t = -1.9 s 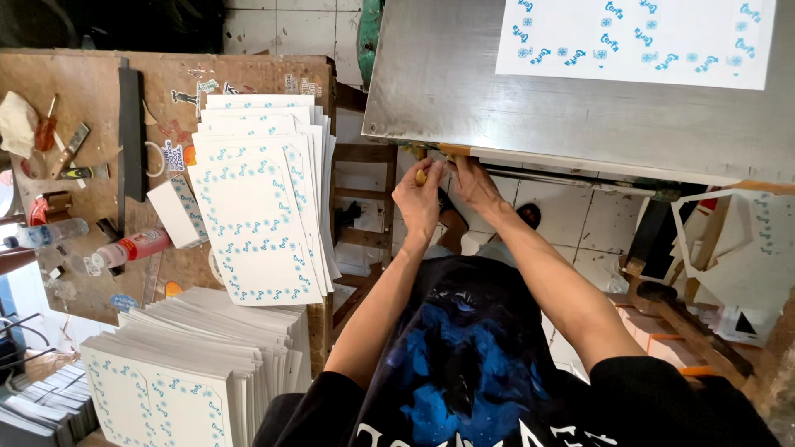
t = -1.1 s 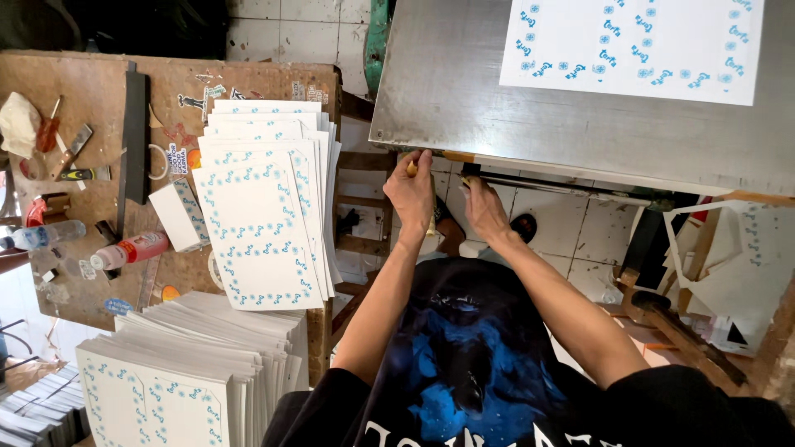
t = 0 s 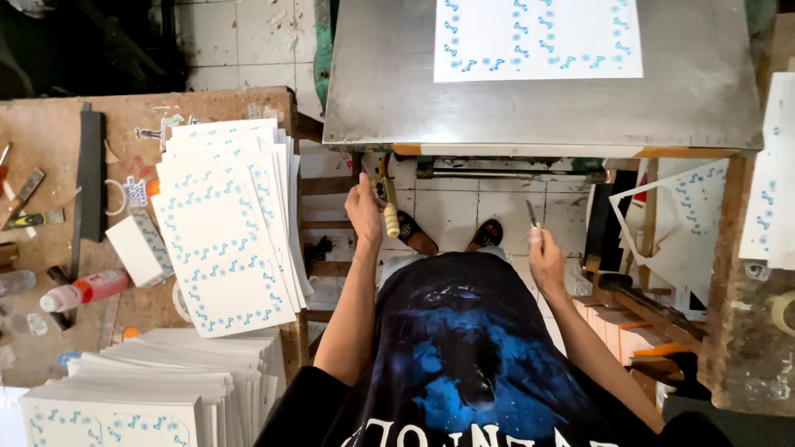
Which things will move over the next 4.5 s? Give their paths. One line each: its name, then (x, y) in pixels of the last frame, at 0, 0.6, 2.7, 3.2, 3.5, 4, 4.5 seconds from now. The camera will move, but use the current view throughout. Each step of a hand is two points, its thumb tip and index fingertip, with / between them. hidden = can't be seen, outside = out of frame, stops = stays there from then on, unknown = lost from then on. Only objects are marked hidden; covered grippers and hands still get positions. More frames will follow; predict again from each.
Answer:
yellow utility knife: (534, 223) outside hidden hidden hidden hidden (794, 344)
orange tape dispenser: (6, 255) (6, 255) (6, 255) outside outside (28, 246) (146, 248)
left hand: (362, 178)/(373, 194) (374, 189)/(391, 198) (27, 231)/(19, 223) outside (1, 263)/outside (39, 231)/(49, 238) (54, 230)/(76, 231)
right hand: (535, 231)/(529, 237) outside unknown

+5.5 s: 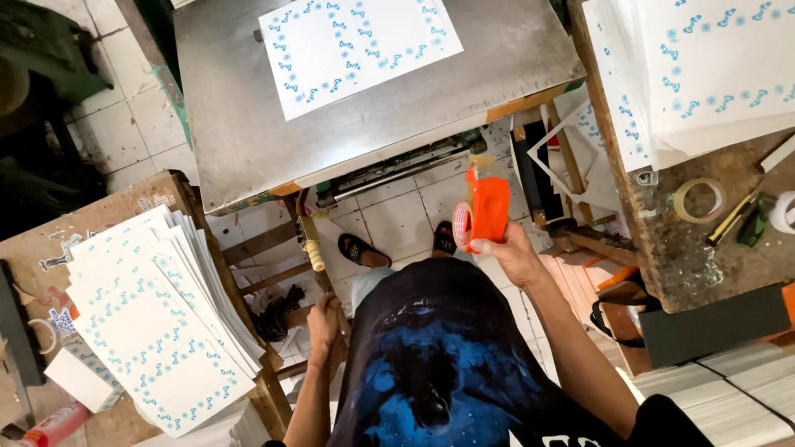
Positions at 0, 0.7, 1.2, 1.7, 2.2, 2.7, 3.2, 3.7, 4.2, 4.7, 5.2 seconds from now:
orange tape dispenser: (486, 209) (453, 249) (477, 259) (540, 209) (722, 241) (709, 259) stops
strip of brown tape: hidden hidden (424, 206) (643, 347) (461, 239) (361, 248) (266, 233) (262, 213) (265, 210) (267, 202) (279, 203)
left hand: (335, 300)/(337, 295) (405, 242)/(389, 201) (406, 184)/(407, 187) (636, 368)/(636, 373) (435, 218)/(440, 220) (342, 250)/(345, 250) (255, 243)/(257, 239) (255, 218)/(259, 213) (265, 216)/(235, 211) (264, 210)/(262, 215) (275, 207)/(272, 214)
right hand: (468, 246)/(476, 221) (457, 282)/(473, 265) (482, 281)/(494, 276) (529, 216)/(544, 230) (696, 245)/(731, 251) (371, 268)/(364, 243) (281, 230)/(281, 225) (277, 207)/(277, 205) (283, 199)/(288, 198) (282, 195)/(294, 197) (292, 197)/(303, 201)

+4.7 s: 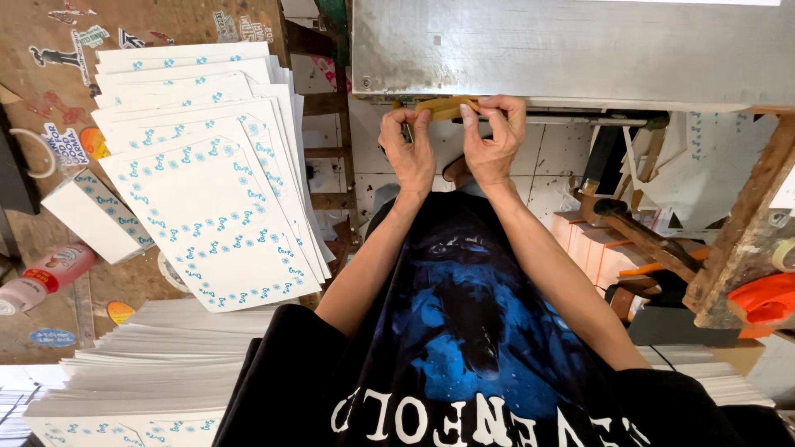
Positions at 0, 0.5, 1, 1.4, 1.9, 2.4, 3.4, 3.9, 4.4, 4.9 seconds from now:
white sheet with blue print: outside outside outside outside outside outside outside outside (578, 108) (202, 234)
left hand: (424, 110)/(418, 116) (424, 106)/(414, 112) (417, 105)/(393, 98) (477, 125)/(450, 108) (364, 154)/(343, 155) (462, 82)/(420, 111) (450, 114)/(427, 105) (662, 51)/outside (452, 159)/(508, 122) (242, 253)/(210, 235)
right hand: (463, 103)/(473, 111) (462, 106)/(476, 118) (507, 100)/(544, 119) (598, 155)/(624, 139) (686, 171)/(700, 152) outside/(763, 113) outside unknown

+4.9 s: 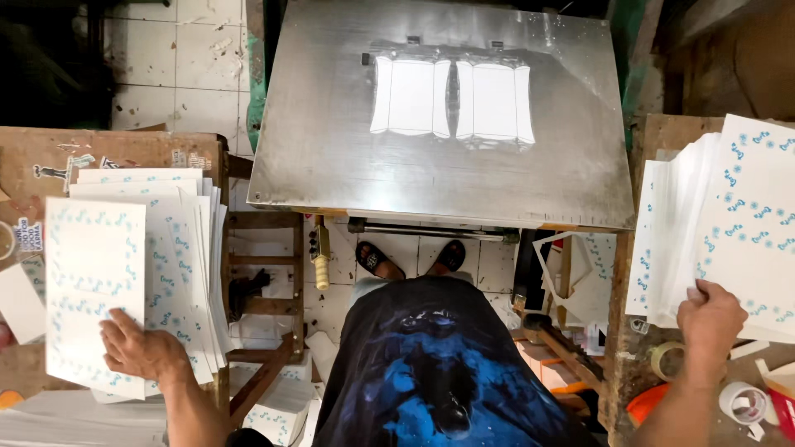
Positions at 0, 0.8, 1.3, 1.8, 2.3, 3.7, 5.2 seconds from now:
yellow utility knife: (720, 372) (720, 372) (727, 349) (738, 316) (752, 273) (648, 138) (601, 126)
white sheet with blue print: (96, 296) (126, 258) stops
left hand: (145, 329)/(117, 308) (447, 168)/(437, 144) (476, 157)/(464, 130) (491, 173)/(480, 146) (497, 184)/(492, 164) (554, 180)/(545, 150) (534, 139)/(539, 147)
right hand: (694, 293)/(701, 281) (672, 376)/(676, 376) (709, 382)/(710, 385) unknown

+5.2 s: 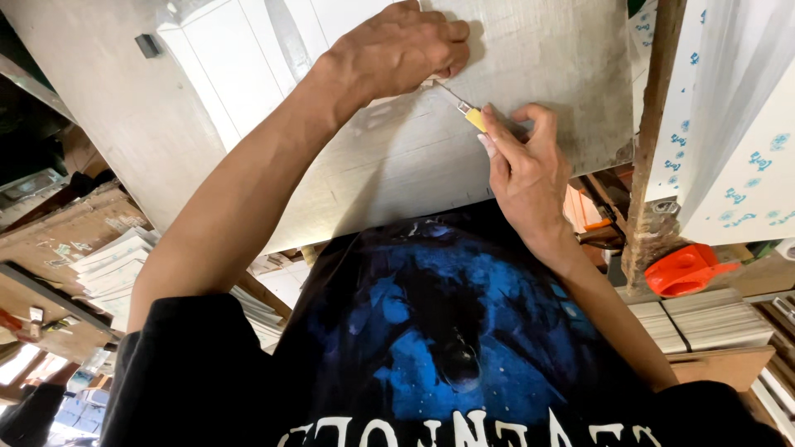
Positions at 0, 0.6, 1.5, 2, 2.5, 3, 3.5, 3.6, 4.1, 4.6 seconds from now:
yellow utility knife: (473, 115) (500, 106) (446, 181) (419, 190) (365, 132) (329, 119) (332, 113) (332, 115) (332, 118) (329, 122)
small white paper scrap: (430, 82) (440, 73) (412, 133) hidden hidden hidden hidden hidden hidden hidden
left hand: (428, 58)/(438, 73) (428, 50)/(451, 61) (419, 148)/(424, 138) (375, 169)/(395, 170) (319, 198)/(326, 192) (313, 202)/(320, 194) stops
right hand: (486, 136)/(483, 110) (510, 124)/(512, 98) (459, 190)/(455, 180) (412, 206)/(408, 196) (371, 154)/(375, 117) (335, 137)/(330, 101) (344, 133)/(334, 97) (346, 138)/(333, 102) (342, 139)/(333, 105) (342, 140)/(326, 105)

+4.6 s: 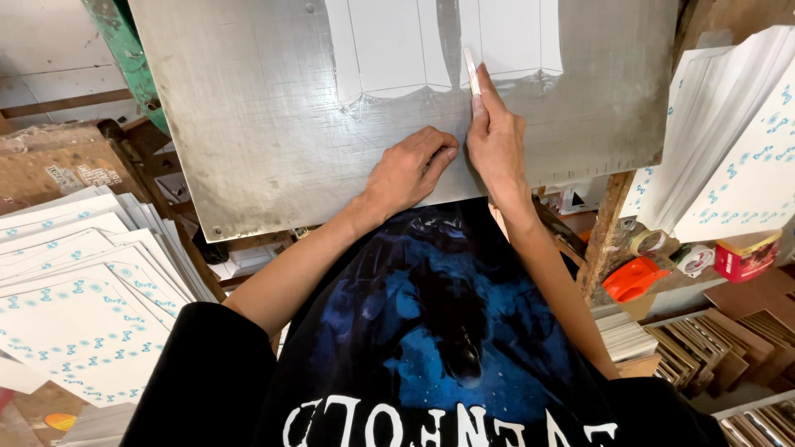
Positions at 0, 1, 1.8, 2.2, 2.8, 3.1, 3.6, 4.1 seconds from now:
yellow utility knife: (475, 82) (473, 81) (473, 83) (473, 86) (471, 92) (470, 97) (470, 101) (469, 108)
right hand: (480, 102)/(480, 64) (480, 104)/(481, 64) (478, 109)/(482, 69) (477, 110)/(482, 71) (474, 115)/(481, 79) (473, 121)/(480, 83) (470, 124)/(481, 90) (473, 139)/(475, 99)

